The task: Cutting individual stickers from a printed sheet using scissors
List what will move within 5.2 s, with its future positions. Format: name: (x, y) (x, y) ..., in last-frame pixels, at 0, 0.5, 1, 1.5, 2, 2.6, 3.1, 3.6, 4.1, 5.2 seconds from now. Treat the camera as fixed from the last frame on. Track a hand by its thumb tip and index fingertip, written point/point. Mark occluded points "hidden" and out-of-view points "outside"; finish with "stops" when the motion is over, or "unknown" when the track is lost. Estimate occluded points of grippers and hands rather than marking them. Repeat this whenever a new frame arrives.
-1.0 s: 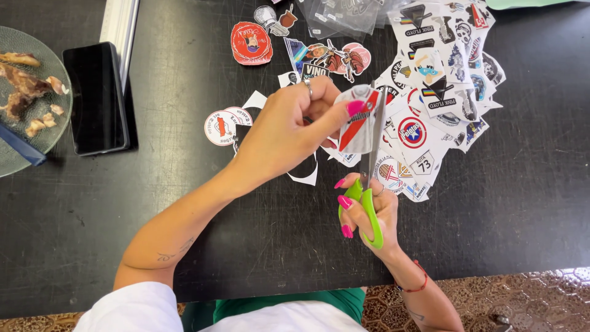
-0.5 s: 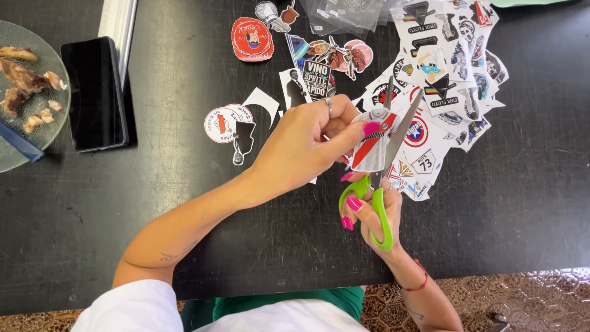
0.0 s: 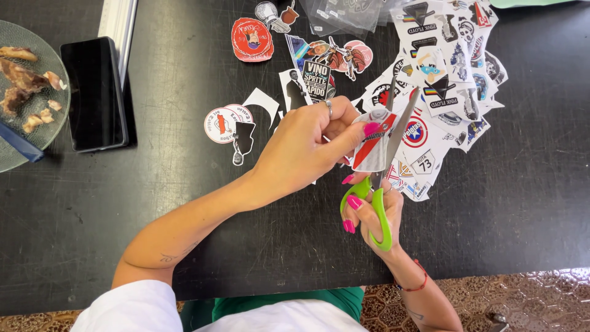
green-handled scissors: (380, 175) (380, 178) (395, 177) (391, 179) (394, 177) (392, 175) (390, 173) (388, 173) (387, 174) (384, 175)
red and white Quilmes jersey sticker: (373, 140) (369, 147) (408, 169) (409, 168) (404, 166) (397, 164) (395, 163) (390, 168) (380, 166) (374, 165)
left hand: (366, 125)/(347, 144) (375, 137)/(359, 129) (384, 163)/(364, 174) (380, 178)/(364, 181) (372, 165)/(360, 170) (366, 157)/(358, 163) (364, 158)/(353, 164) (364, 162)/(350, 168) (360, 155)/(344, 165) (355, 149)/(343, 158)
right hand: (350, 194)/(350, 183) (351, 200)/(353, 187) (364, 204)/(372, 164) (364, 205)/(352, 209) (365, 203)/(357, 184) (364, 203)/(357, 188) (363, 201)/(357, 188) (362, 201)/(352, 184) (360, 204)/(353, 189) (358, 205)/(351, 189)

